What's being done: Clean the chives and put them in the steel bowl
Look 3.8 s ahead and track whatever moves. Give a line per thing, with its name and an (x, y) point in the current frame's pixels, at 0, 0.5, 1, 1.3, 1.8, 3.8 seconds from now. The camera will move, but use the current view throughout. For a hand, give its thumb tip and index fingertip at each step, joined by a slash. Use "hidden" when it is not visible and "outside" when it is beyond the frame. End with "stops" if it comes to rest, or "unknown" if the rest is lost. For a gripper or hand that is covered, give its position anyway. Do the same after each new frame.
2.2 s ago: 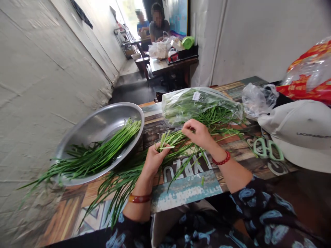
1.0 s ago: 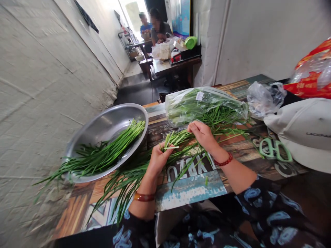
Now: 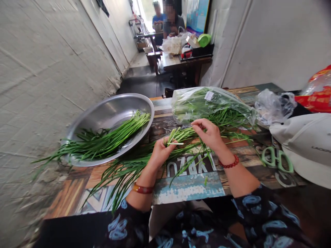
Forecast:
thick bunch of green chives: (146, 158) (145, 159) (146, 156) (150, 151) (147, 138) outside
left hand: (179, 142)/(176, 146) (182, 144)/(180, 153) (183, 145)/(179, 153) (184, 145)/(184, 146) (147, 102)/(150, 112) outside
right hand: (194, 127)/(192, 126) (187, 132)/(184, 134) (182, 144)/(173, 130) (179, 145)/(171, 139) (187, 138)/(181, 123) (190, 165)/(192, 169)

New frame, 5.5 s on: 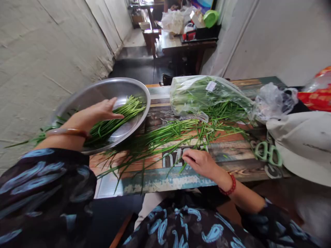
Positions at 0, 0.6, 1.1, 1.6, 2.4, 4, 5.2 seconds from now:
left hand: (122, 117)/(117, 102) (152, 173)/(156, 165) (151, 156)/(153, 149) (155, 171)/(159, 164) (160, 173)/(163, 167) (178, 130)/(179, 137) (175, 131)/(176, 134)
right hand: (184, 158)/(183, 161) (206, 150)/(202, 150) (224, 139)/(219, 136) (242, 131)/(237, 130) (208, 141)/(207, 141) (204, 112)/(198, 112) (203, 113)/(198, 120)

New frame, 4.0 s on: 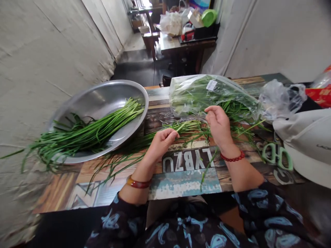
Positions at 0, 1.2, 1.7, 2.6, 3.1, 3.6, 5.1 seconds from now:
right hand: (206, 113)/(199, 113) (204, 114)/(199, 122) (191, 120)/(191, 124) (204, 114)/(201, 124) (190, 123)/(189, 126) (195, 119)/(192, 122) (191, 129)/(188, 126)

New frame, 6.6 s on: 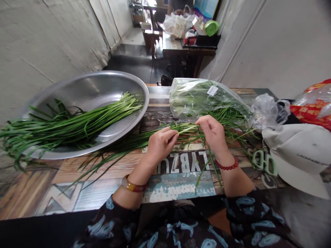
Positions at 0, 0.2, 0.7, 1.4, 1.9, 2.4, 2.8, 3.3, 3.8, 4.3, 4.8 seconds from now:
left hand: (177, 135)/(178, 137) (178, 135)/(178, 138) (176, 134)/(177, 136) (175, 133)/(176, 143) (175, 131)/(176, 138) (178, 133)/(178, 141) (177, 134)/(177, 142) (164, 127)/(164, 128) (165, 126)/(167, 128) (179, 139)/(179, 136) (178, 134)/(178, 139)
right hand: (199, 121)/(196, 124) (184, 132)/(184, 132) (210, 116)/(208, 117) (194, 122)/(193, 126) (190, 127)/(190, 121) (197, 120)/(197, 125) (187, 130)/(186, 132) (187, 134)/(185, 136) (185, 138)/(184, 140) (187, 132)/(186, 129) (195, 124)/(191, 126)

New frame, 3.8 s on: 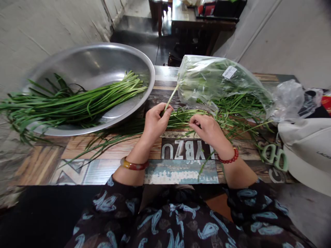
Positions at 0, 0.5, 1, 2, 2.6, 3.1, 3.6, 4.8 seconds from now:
thin bunch of green chives: (150, 126) (152, 132) (153, 130) (153, 129) (153, 131) (154, 128) (143, 122) (152, 132)
left hand: (171, 110)/(173, 113) (185, 125)/(185, 122) (184, 119)/(184, 125) (181, 120)/(177, 127) (186, 122)/(182, 128) (181, 112)/(178, 120) (160, 98)/(161, 106) (182, 120)/(180, 124)
right hand: (190, 125)/(190, 127) (195, 118)/(193, 115) (205, 109)/(199, 112) (203, 120)/(205, 123) (201, 110)/(198, 114) (178, 130)/(178, 128) (183, 145)/(188, 146) (194, 122)/(191, 124)

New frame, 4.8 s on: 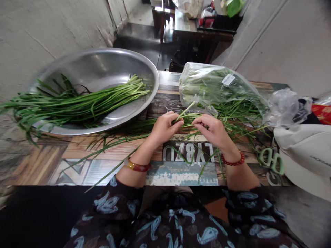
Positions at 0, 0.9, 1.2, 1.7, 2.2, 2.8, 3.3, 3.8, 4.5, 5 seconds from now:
thin bunch of green chives: (155, 133) (157, 132) (158, 132) (157, 127) (153, 126) (158, 132) stops
left hand: (184, 122)/(182, 126) (188, 122)/(186, 129) (191, 127)/(187, 134) (177, 113)/(175, 121) (173, 108)/(173, 113) (189, 128)/(184, 131) (187, 126)/(180, 131) (188, 127)/(182, 130) stops
right hand: (196, 125)/(192, 127) (199, 117)/(195, 121) (200, 116)/(194, 123) (203, 116)/(202, 123) (197, 120)/(195, 122) (194, 121)/(193, 126) (202, 116)/(200, 117) (198, 117)/(196, 117) (197, 121)/(197, 123) (198, 117)/(197, 118)

